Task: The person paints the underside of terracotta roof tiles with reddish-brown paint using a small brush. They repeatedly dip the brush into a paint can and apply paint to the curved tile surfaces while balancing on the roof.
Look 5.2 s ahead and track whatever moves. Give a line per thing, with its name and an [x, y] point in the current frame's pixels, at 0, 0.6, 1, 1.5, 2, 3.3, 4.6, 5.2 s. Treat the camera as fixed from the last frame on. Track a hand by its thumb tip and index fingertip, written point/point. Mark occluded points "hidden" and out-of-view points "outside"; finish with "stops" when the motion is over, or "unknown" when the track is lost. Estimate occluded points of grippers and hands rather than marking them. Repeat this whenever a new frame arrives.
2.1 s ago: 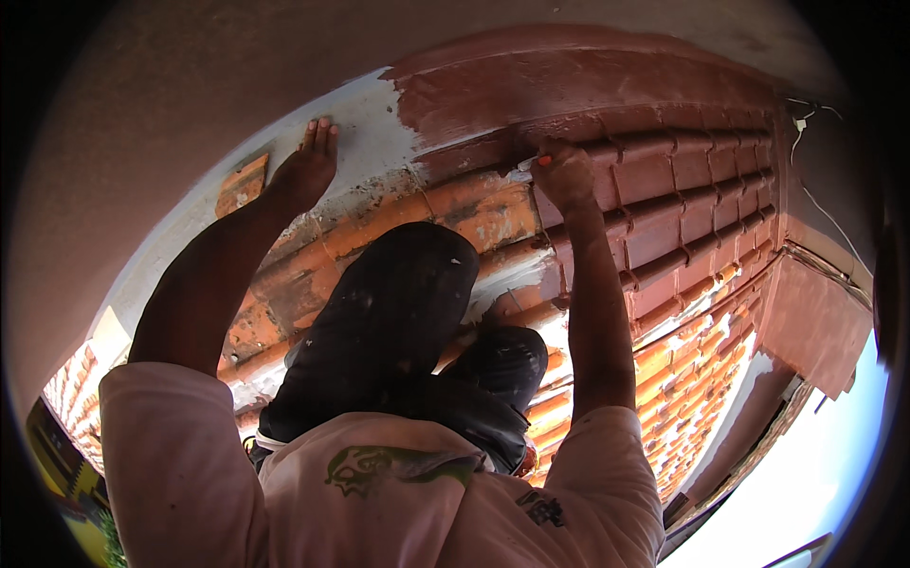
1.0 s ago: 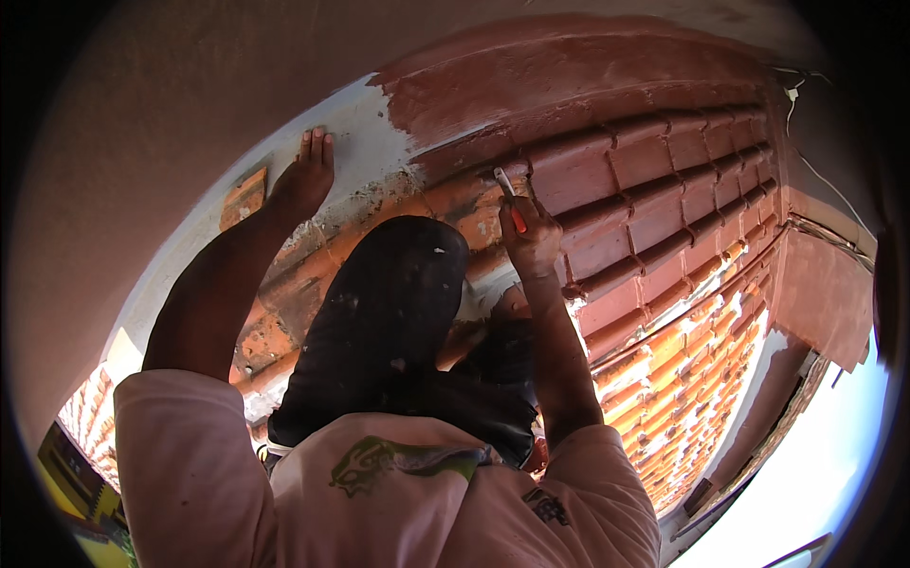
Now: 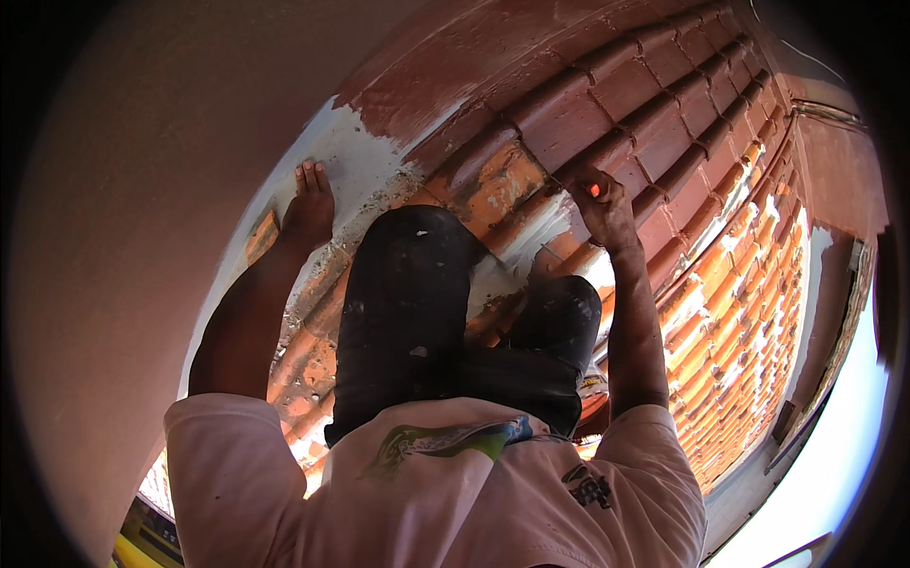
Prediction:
paintbrush with orange-tipped handle: [586, 189] [575, 258] [510, 242] [509, 243] [510, 235] [383, 230] [334, 288] [448, 270]
left hand: [326, 218]/[316, 167] [305, 227]/[313, 174] [306, 230]/[314, 179] [297, 217]/[310, 182] [306, 240]/[311, 179] [309, 233]/[317, 174] [304, 212]/[319, 171] [308, 225]/[316, 169]
right hand: [572, 186]/[575, 179] [503, 237]/[516, 228] [501, 245]/[515, 236] [501, 244]/[518, 236] [501, 243]/[517, 231] [371, 251]/[382, 231] [326, 306]/[334, 283] [438, 285]/[448, 269]

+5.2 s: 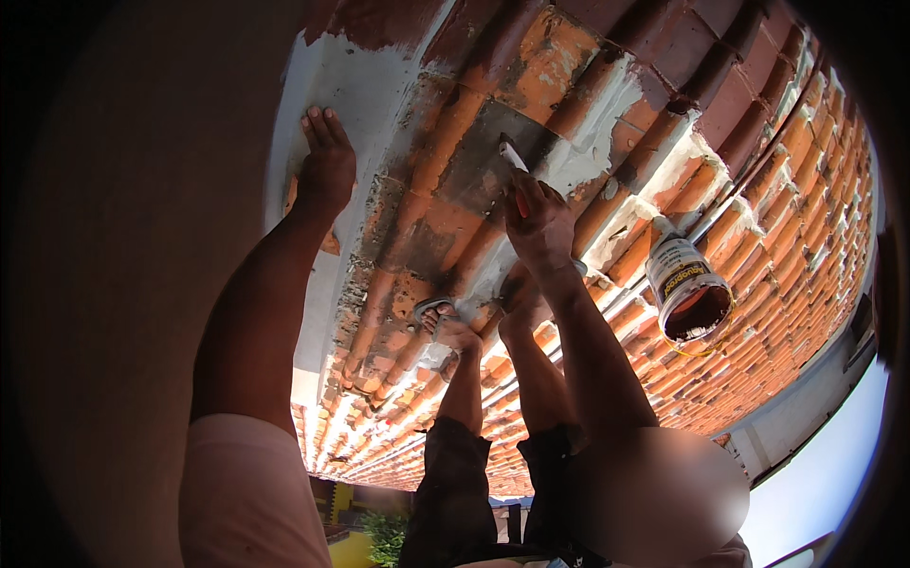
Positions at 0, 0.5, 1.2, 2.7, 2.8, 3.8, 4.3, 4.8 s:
paintbrush with orange-tipped handle: [516, 170] [507, 148] [570, 193] [516, 294] [514, 297] [598, 301] [704, 331] [709, 336]
left hand: [343, 167]/[326, 110] [345, 168]/[328, 111] [349, 182]/[319, 118] [315, 170]/[308, 119] unknown
right hand: [510, 190]/[517, 170] [486, 167]/[493, 151] [563, 223]/[575, 202] [518, 294]/[522, 272] [512, 303]/[514, 281] [597, 314]/[600, 306] [706, 341]/[700, 339] [719, 363]/[712, 349]

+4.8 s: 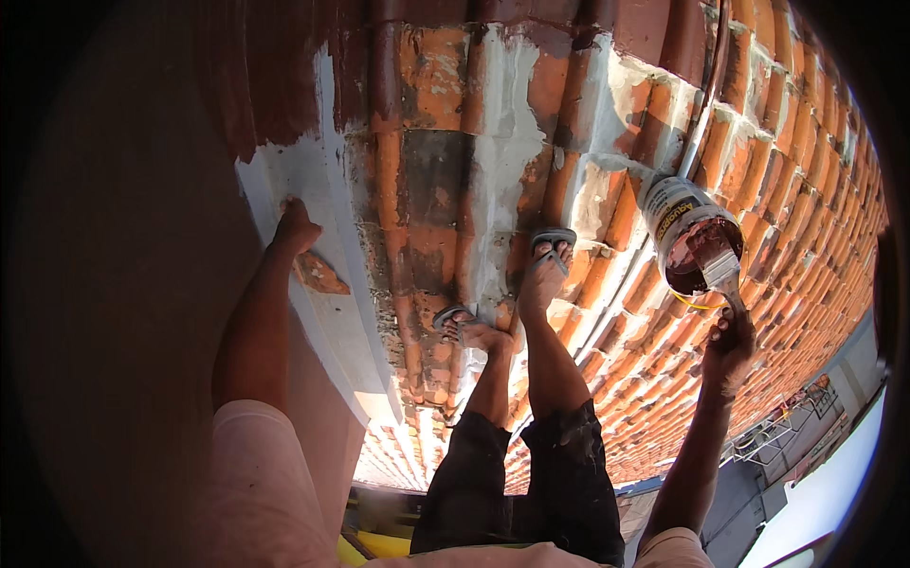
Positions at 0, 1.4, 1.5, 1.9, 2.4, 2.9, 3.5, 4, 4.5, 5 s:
paintbrush with orange-tipped handle: [727, 281] [366, 111] [365, 144] [360, 68] [357, 49] [366, 102] [350, 60] [350, 19] [364, 70] [587, 277]
left hand: [318, 229]/[289, 197] [329, 236]/[299, 204] [328, 237]/[297, 201] [435, 383]/[430, 339] [486, 395]/[484, 354] [494, 392]/[491, 353] [497, 397]/[491, 355] [495, 393]/[491, 353] [454, 371]/[459, 349] [438, 370]/[430, 364]
right hand: [746, 310]/[735, 295] [391, 102]/[382, 105] [390, 123]/[381, 126] [390, 74]/[380, 73] [368, 51]/[366, 56] [364, 104]/[373, 104] [349, 101]/[351, 89] [341, 41]/[357, 37] [351, 107]/[349, 93] [603, 303]/[603, 296]

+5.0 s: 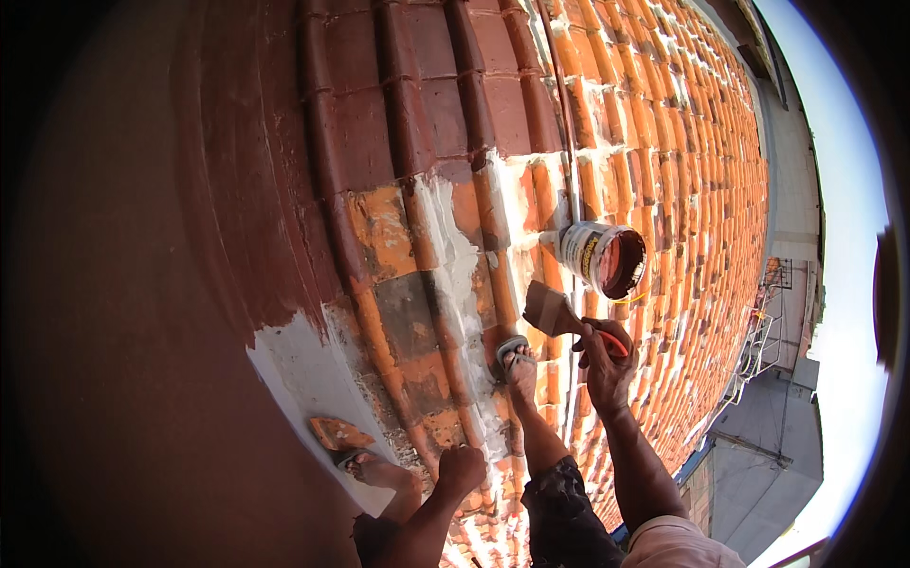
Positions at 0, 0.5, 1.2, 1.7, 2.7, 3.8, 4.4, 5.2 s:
paintbrush with orange-tipped handle: [569, 321] [624, 279] [474, 256] [395, 281] [384, 227] [369, 229] [384, 227] [509, 275]
left hand: [481, 462]/[472, 462] [493, 453]/[484, 455] [522, 459]/[521, 454] [546, 456]/[533, 456] [541, 458]/[529, 456] [541, 459]/[529, 454] [541, 460]/[529, 454] [533, 457]/[526, 453]
right hand: [587, 328]/[583, 326] [633, 272]/[629, 281] [512, 255]/[500, 256] [408, 275]/[408, 280] [389, 218]/[392, 221] [375, 241]/[377, 233] [388, 223]/[389, 225] [529, 286]/[527, 279]

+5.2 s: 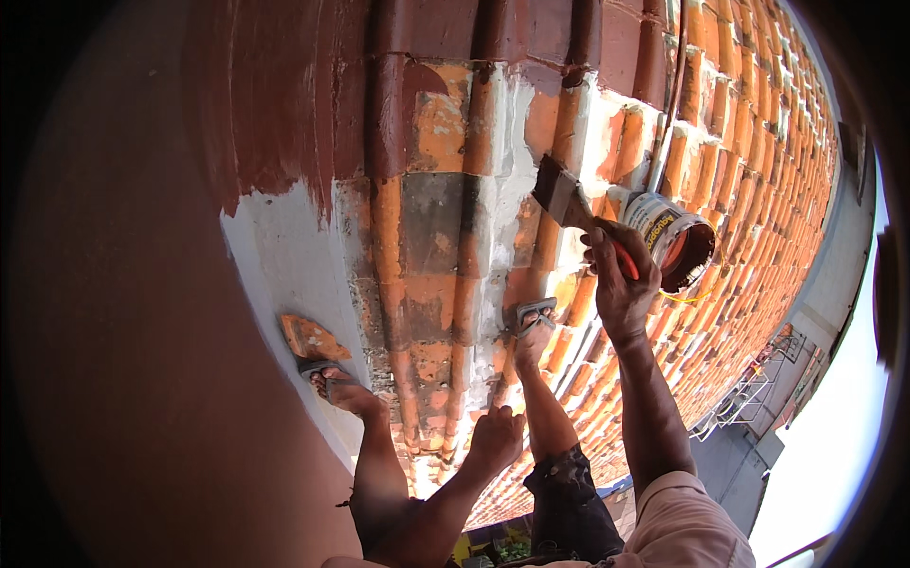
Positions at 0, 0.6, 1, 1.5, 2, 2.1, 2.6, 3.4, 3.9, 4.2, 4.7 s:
paintbrush with orange-tipped handle: [582, 213] [678, 270] [704, 274] [429, 82] [461, 84] [469, 84] [473, 87] [479, 100] [500, 87] [499, 128] [516, 156]
right hand: [601, 235]/[601, 227] [687, 269]/[683, 272] [718, 295]/[705, 283] [417, 113]/[413, 100] [444, 112]/[436, 103] [453, 114]/[444, 108] [467, 119]/[469, 113] [478, 133]/[476, 127] [479, 116]/[481, 109] [495, 145]/[494, 140] [509, 186]/[512, 178]

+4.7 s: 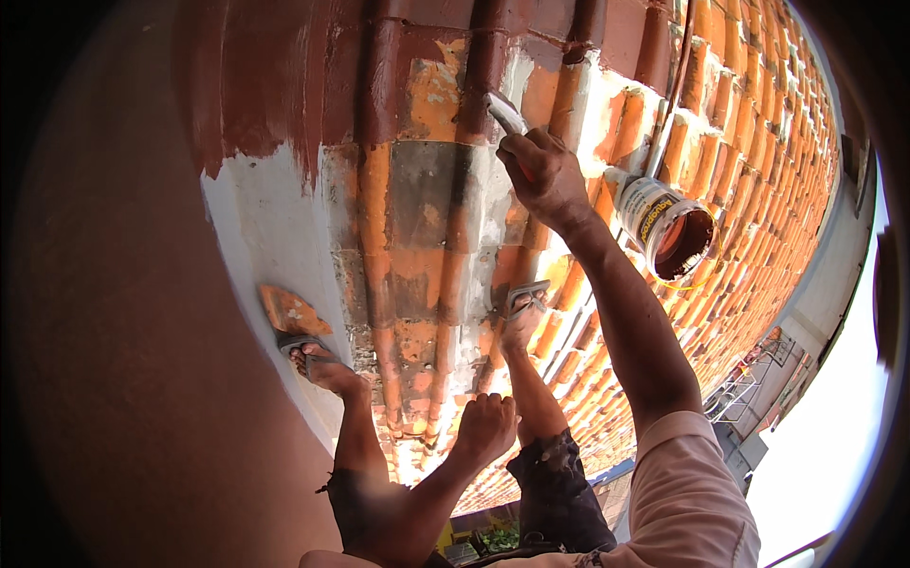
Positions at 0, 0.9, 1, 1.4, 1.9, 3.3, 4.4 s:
paintbrush with orange-tipped handle: [512, 125] [683, 265] [674, 260] [681, 241] [544, 152] [537, 119] [558, 194]
left hand: [518, 419]/[505, 409] [499, 418]/[486, 410] [498, 420]/[486, 412] [504, 422]/[495, 411] stops
right hand: [503, 155]/[507, 147] [697, 265]/[689, 268] [687, 257]/[680, 260] [701, 261]/[688, 251] [556, 141]/[546, 149] [555, 108]/[548, 116] [579, 199]/[567, 200]

